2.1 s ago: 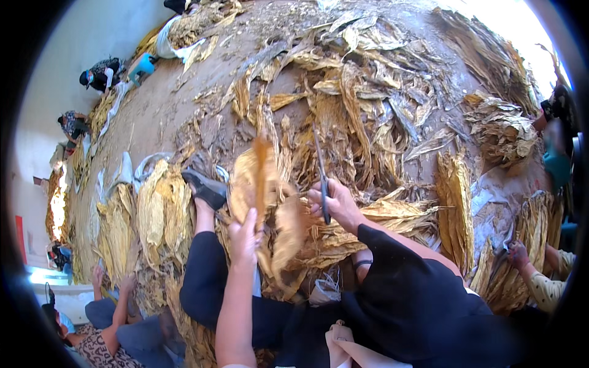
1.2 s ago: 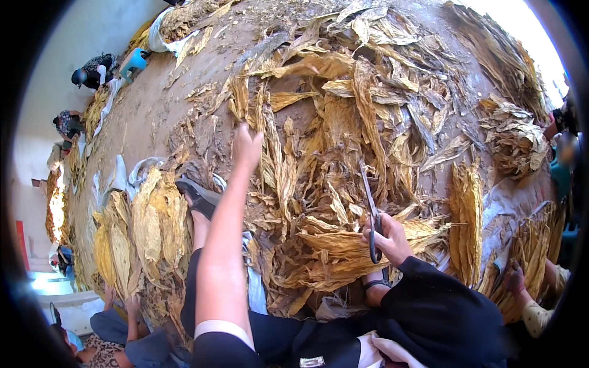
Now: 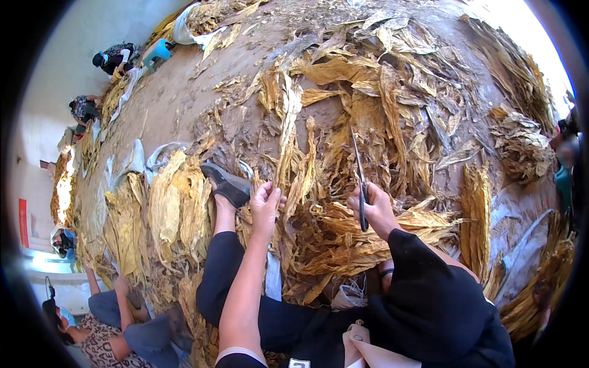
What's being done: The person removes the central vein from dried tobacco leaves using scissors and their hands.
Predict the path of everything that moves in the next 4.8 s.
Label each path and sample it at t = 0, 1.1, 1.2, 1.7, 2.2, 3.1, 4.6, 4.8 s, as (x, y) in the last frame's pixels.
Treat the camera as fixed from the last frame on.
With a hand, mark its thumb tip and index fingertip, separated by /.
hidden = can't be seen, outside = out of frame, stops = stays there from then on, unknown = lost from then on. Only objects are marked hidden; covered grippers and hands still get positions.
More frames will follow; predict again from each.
large black-handled scissors: (361, 179) (364, 179) (371, 179) (369, 188) (373, 180) (364, 187) (343, 215) (343, 209)
large wrinkled golden tobacco leaf: (287, 138) (337, 199) (328, 199) (321, 204) (337, 209) (332, 217) (314, 214) (322, 219)
left hand: (278, 190)/(278, 185) (327, 205)/(324, 200) (315, 204)/(317, 202) (295, 208)/(297, 207) (310, 222)/(313, 220) (322, 209)/(319, 199) (310, 210)/(305, 195) (321, 214)/(315, 198)
right hand: (349, 200)/(356, 197) (345, 199)/(349, 192) (349, 197)/(354, 192) (349, 204)/(353, 200) (353, 195)/(363, 195) (344, 212)/(352, 207) (337, 230)/(350, 222) (339, 225)/(352, 214)

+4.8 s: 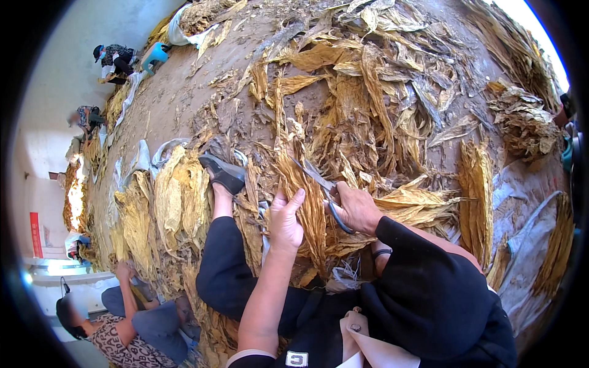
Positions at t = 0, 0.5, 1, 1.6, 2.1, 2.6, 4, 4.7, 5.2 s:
large black-handled scissors: (327, 188) (330, 189) (330, 195) (342, 182) (344, 175) (352, 171) (358, 191) (365, 175) (360, 185)
large wrinkled golden tobacco leaf: (304, 198) (296, 198) (278, 201) (306, 207) (314, 207) (322, 214) (331, 193) (304, 199) (248, 202)
left hand: (303, 193)/(297, 178) (292, 195)/(290, 184) (276, 202)/(273, 192) (290, 191)/(289, 185) (304, 196)/(306, 190) (300, 194)/(298, 191) (315, 208)/(317, 200) (291, 198)/(293, 194) (230, 184)/(232, 176)
right hand: (322, 204)/(338, 194) (327, 194)/(334, 207) (328, 201)/(339, 216) (326, 204)/(329, 196) (325, 200)/(334, 189) (331, 195)/(338, 182) (365, 211)/(379, 180) (355, 190)/(369, 194) (352, 194)/(366, 203)

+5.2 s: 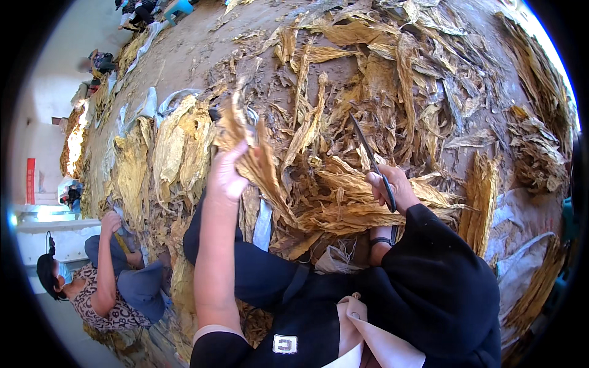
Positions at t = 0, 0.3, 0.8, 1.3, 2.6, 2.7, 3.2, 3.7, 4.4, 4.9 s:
large black-handled scissors: (375, 166) (439, 134) (489, 142) (483, 155) (433, 155) (429, 155) (369, 136) (346, 150) (342, 153) (359, 148)
large wrinkled golden tobacco leaf: (255, 161) (217, 160) (345, 158) (382, 195) (367, 191) (367, 191) hidden hidden hidden hidden
bright yellow-orange tobacco leaf: (308, 129) (308, 129) (308, 129) (308, 129) (299, 102) (284, 93) (314, 150) (330, 173) (327, 184) (325, 178)
left hand: (240, 139)/(242, 131) (175, 137)/(185, 126) (269, 132)/(280, 116) (361, 210)/(363, 204) (289, 126)/(294, 126) (282, 124)/(287, 121) (318, 179)/(311, 193) (317, 170)/(324, 172) (319, 166)/(319, 161) (289, 140)/(289, 145)
right hand: (366, 173)/(376, 186) (434, 137)/(420, 150) (490, 144)/(467, 149) (484, 152)/(464, 159) (426, 156)/(417, 169) (421, 155)/(413, 168) (349, 153)/(348, 154) (333, 168)/(339, 163) (333, 172)/(338, 167) (344, 169)/(346, 164)

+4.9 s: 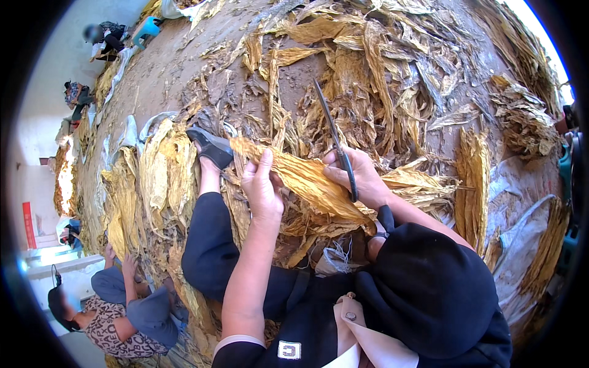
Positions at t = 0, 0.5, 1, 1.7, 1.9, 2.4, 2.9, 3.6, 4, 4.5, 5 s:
large black-handled scissors: (338, 147) (381, 125) (421, 147) (429, 160) (431, 160) (416, 149) (414, 121) (443, 150) (491, 170) (456, 176) (444, 171)
bright yellow-orange tobacco leaf: (308, 182) (360, 179) (380, 188) (359, 186) (359, 186) (359, 186) hidden hidden hidden hidden hidden
small narrow golden tobacco leaf: (279, 136) (279, 136) (279, 136) (276, 149) (274, 149) (271, 133) (359, 139) (390, 153) (407, 154) (391, 183) hidden
left hand: (266, 150)/(267, 156) (289, 162)/(289, 168) (331, 193)/(329, 192) (274, 172)/(266, 165) (264, 174)/(257, 168) (271, 168)/(277, 169) (379, 171)/(381, 168) (350, 152)/(353, 145) (373, 161)/(379, 161) (390, 209)/(390, 205) (303, 136)/(303, 134)
right hand: (325, 172)/(327, 165) (381, 155)/(384, 148) (427, 164)/(430, 159) (420, 177)/(428, 174) (422, 173)/(428, 172) (404, 166)/(409, 162) (400, 148)/(405, 142) (433, 170)/(440, 171) (476, 176)/(478, 174) (445, 189)/(448, 189) (432, 190)/(437, 187)

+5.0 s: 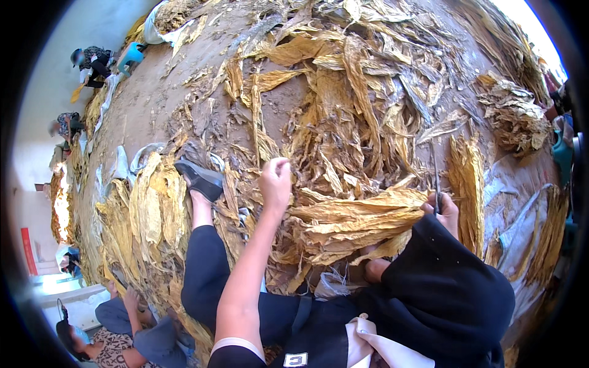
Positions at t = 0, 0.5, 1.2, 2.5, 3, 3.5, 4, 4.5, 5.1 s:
large black-handled scissors: (436, 187) (425, 180) (389, 147) (408, 211) (425, 194) (411, 193) (401, 184) (326, 154) (324, 170)
long thin tobacco leaf: (256, 112) (253, 115) (366, 141) hidden hidden hidden hidden hidden hidden
greenish-yellow tobacco leaf with curled stem: (268, 149) (268, 149) (268, 149) (268, 149) (262, 163) (219, 177) (236, 190) (304, 189) (295, 206)
left hand: (290, 166)/(291, 163) (258, 157)/(257, 154) (290, 194)/(292, 193) (268, 176)/(265, 171) (258, 162)/(258, 163) (220, 186)/(226, 178) (246, 204)/(257, 197) (301, 214)/(324, 215) (274, 201)/(279, 195)
right hand: (425, 207)/(430, 203) (415, 202)/(421, 197) (373, 166)/(367, 161) (422, 218)/(423, 213) (431, 210)/(434, 199) (420, 210)/(422, 198) (398, 207)/(403, 195) (310, 183)/(319, 173) (311, 193)/(322, 183)

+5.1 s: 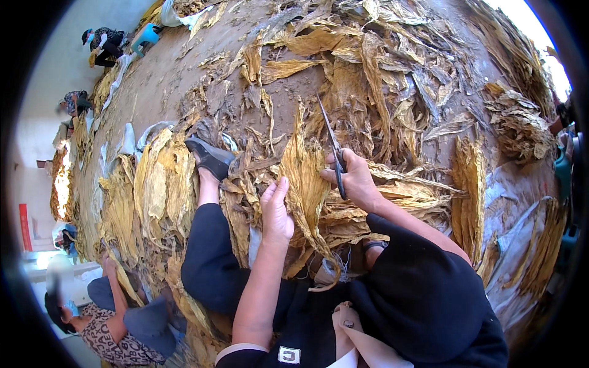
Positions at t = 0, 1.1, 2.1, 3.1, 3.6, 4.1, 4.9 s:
large black-handled scissors: (335, 152) (300, 195) (307, 197) (310, 185) (316, 178) (331, 153) (333, 140)
greenish-yellow tobacco leaf with curled stem: (305, 184) (242, 178) (263, 180) (285, 187) (262, 197) (260, 201) (289, 206)
left hand: (284, 178)/(289, 173) (238, 172)/(230, 161) (268, 181)/(262, 166) (293, 195)/(289, 182) (266, 196)/(262, 182) (266, 211)/(267, 196) (287, 229)/(287, 216)
right hand: (321, 173)/(332, 164) (302, 218)/(325, 202) (302, 212)/(321, 206) (303, 197)/(313, 203) (309, 184)/(316, 199) (305, 181)/(312, 167) (310, 163)/(315, 155)

